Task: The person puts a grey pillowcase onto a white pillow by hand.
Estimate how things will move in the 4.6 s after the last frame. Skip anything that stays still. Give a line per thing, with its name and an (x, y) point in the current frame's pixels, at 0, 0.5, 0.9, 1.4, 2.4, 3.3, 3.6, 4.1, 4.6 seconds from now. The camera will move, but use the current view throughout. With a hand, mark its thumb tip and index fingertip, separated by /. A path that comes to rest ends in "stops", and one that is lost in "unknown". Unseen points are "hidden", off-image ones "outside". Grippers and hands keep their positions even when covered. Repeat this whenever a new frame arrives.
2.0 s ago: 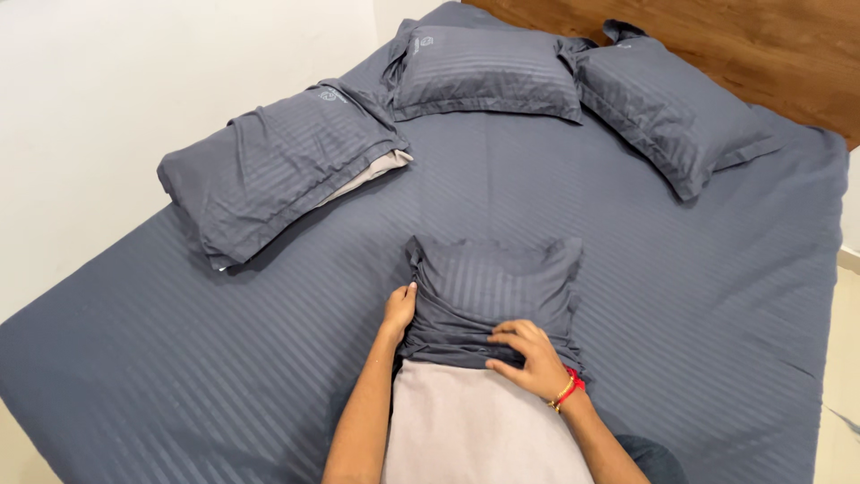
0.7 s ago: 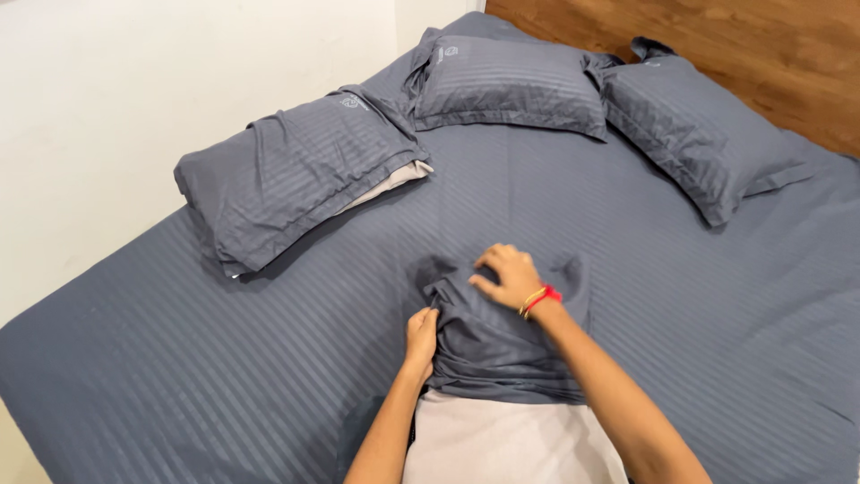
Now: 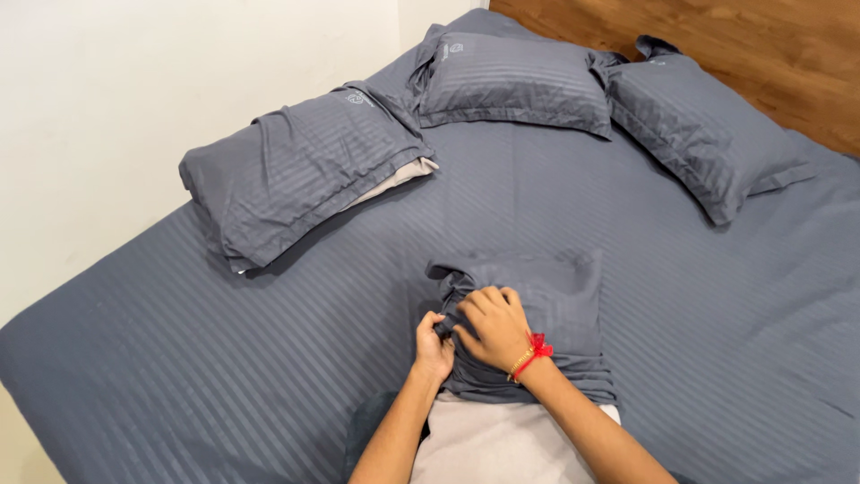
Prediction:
grey striped pillowcase: (531, 317) (529, 323) (525, 328) (520, 326) (525, 337) (528, 314) (515, 326) (527, 317) (528, 329)
white pillow: (500, 444) (505, 446) (501, 448) (512, 439) (521, 444) (501, 427) (499, 439) (508, 444) (516, 452)
left hand: (440, 313)/(444, 315) (445, 286)/(451, 296) (461, 300)/(465, 293) (462, 293)/(464, 280) (458, 317)/(462, 295) (459, 314)/(458, 310) (442, 353)/(449, 345) (468, 339)/(471, 335) (476, 340)/(470, 341)
right hand: (459, 328)/(461, 307) (462, 335)/(459, 333) (453, 359)/(449, 357) (516, 251)/(513, 240) (519, 259)/(549, 275) (502, 318)/(512, 294) (512, 314)/(518, 314) (514, 351)/(518, 341) (558, 370)/(564, 355)

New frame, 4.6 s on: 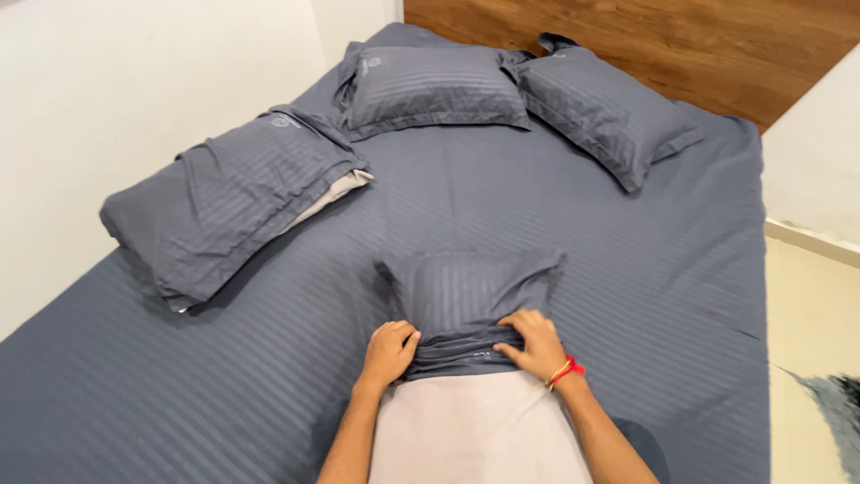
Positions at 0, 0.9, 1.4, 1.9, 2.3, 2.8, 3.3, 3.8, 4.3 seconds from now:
grey striped pillowcase: (466, 312) (471, 313) (464, 311) (455, 295) (441, 279) (424, 277) (432, 278) (430, 274) (422, 286)
white pillow: (470, 430) (473, 435) (471, 431) (488, 394) (479, 358) (455, 348) (473, 351) (470, 347) (466, 370)
left hand: (419, 332)/(415, 334) (423, 337)/(413, 332) (410, 323)/(395, 333) (458, 253)/(456, 227) (429, 218)/(430, 219) (419, 224)/(421, 221) (421, 228)/(423, 223) stops
right hand: (498, 345)/(502, 330) (538, 351)/(535, 344) (526, 325)/(533, 311) (515, 303)/(519, 282) (517, 289)/(521, 291) (504, 296)/(499, 295) (499, 288)/(499, 289) (492, 278)/(495, 268) (494, 307)/(501, 311)

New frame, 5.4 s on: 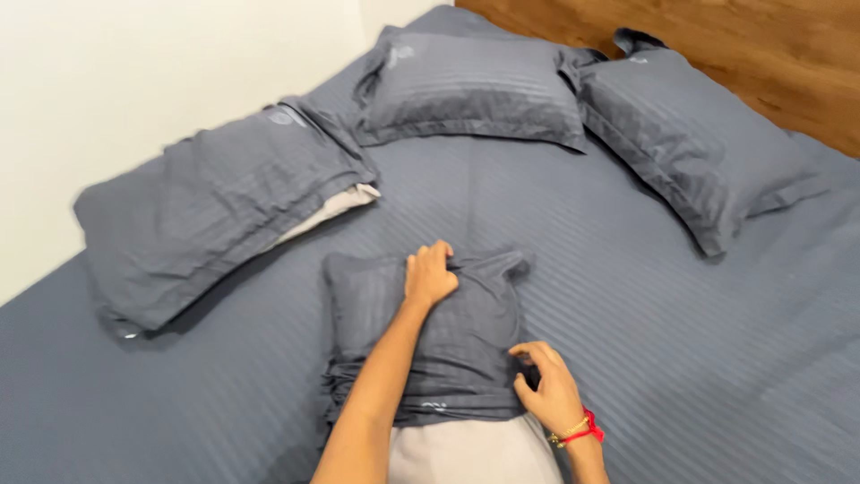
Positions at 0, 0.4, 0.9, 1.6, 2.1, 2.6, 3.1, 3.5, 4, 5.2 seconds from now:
grey striped pillowcase: (430, 342) (425, 350) (405, 356) (428, 350) (428, 358) (428, 361) (427, 371) (423, 346) (427, 349) (432, 335)
white pillow: (468, 453) outside outside outside outside outside outside outside outside outside
left hand: (444, 270)/(448, 252) (371, 429)/(366, 399) (356, 430)/(351, 432) (352, 377)/(349, 380) (374, 351)/(364, 345) (366, 339)/(353, 335) (364, 362)/(341, 343) (491, 400)/(501, 355) (491, 410)/(483, 353) (506, 334)/(514, 314)
right hand: (511, 376)/(511, 355) (476, 443)/(475, 430) (388, 477)/(392, 458) (387, 469)/(375, 458) outside outside/(426, 468) (523, 455)/(530, 430) (550, 399)/(548, 380) (552, 446)/(548, 412) (597, 456)/(590, 430)

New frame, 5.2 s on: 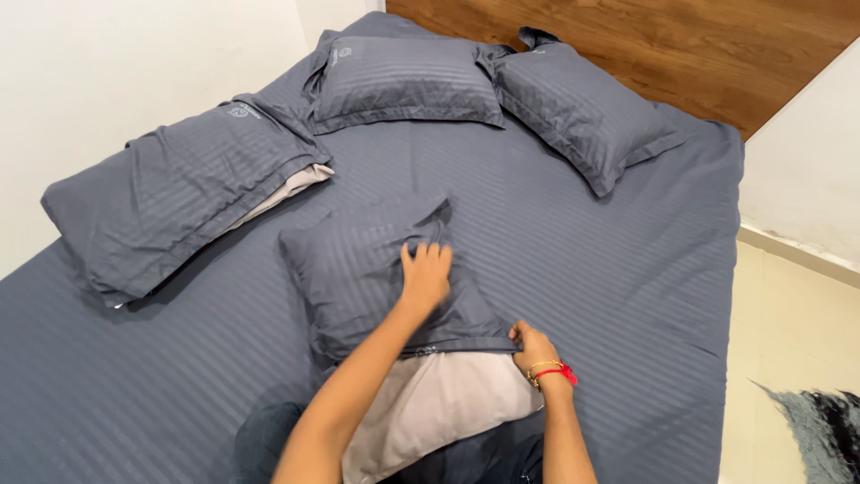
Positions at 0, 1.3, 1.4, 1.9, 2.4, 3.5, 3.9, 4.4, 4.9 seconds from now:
grey striped pillowcase: (383, 280) (386, 242) (385, 247) (387, 252) (386, 253) (382, 238) stops
white pillow: (441, 401) (415, 324) (412, 333) (405, 340) (409, 326) (416, 311) stops
left hand: (441, 269)/(445, 252) (403, 296)/(408, 272) (393, 325)/(401, 291) (385, 372)/(379, 305) (378, 321)/(365, 292) (371, 303)/(356, 278) (378, 306)/(362, 278) (382, 307)/(370, 281) (384, 306)/(374, 285)
right hand: (521, 352)/(514, 335) (469, 350)/(473, 339) (471, 353)/(476, 343) (478, 352)/(479, 339) (479, 348)/(487, 331) (475, 328)/(480, 317) (494, 405)/(507, 403) (490, 347)/(498, 345) (487, 329)/(493, 326)

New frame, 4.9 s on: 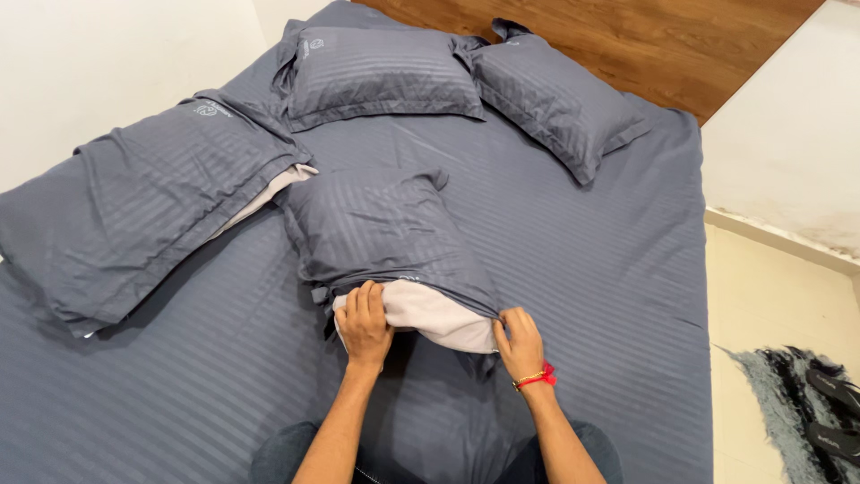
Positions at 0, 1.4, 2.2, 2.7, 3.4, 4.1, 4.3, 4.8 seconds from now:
grey striped pillowcase: (383, 239) (380, 269) (383, 273) (390, 281) (386, 279) (393, 274) (393, 265) (397, 260)
white pillow: (425, 312) (396, 372) (368, 391) (372, 419) (388, 396) (426, 349) (428, 323) (425, 332)
left hand: (389, 304)/(379, 284) (372, 346)/(371, 326) (333, 347)/(334, 339) (346, 423)/(350, 406) (332, 398)/(326, 394) (368, 312)/(373, 285) (368, 291)/(369, 262) (367, 296)/(371, 265)
right hand: (496, 321)/(502, 317) (449, 366)/(441, 366) (405, 368)/(408, 363) (415, 368)/(417, 333) (427, 355)/(418, 323) (448, 358)/(445, 346) (398, 404)/(409, 371) (431, 366)/(419, 365)

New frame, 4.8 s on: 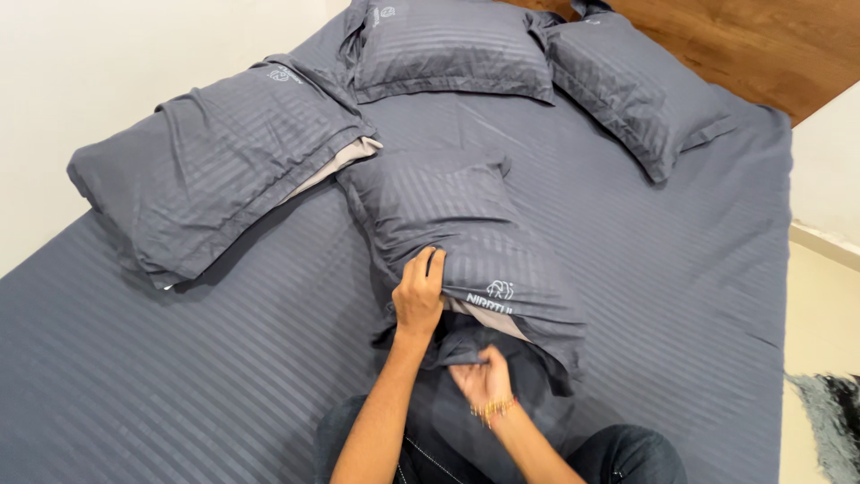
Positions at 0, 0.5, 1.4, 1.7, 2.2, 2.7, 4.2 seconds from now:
grey striped pillowcase: (460, 245) (456, 257) (454, 263) (454, 267) (486, 228) stops
white pillow: (489, 320) (480, 361) (419, 394) hidden hidden hidden hidden
left hand: (432, 278)/(440, 248) (436, 356)/(443, 306) (430, 300)/(376, 283) (431, 283)/(404, 268) (422, 262)/(398, 252) (402, 294)/(395, 304) (449, 319)/(453, 306)
right hand: (480, 352)/(468, 349) (507, 388)/(514, 350) (547, 295)/(566, 281) (530, 300)/(540, 280) (548, 283)/(575, 265) (521, 300)/(520, 297) (512, 324)/(520, 307)

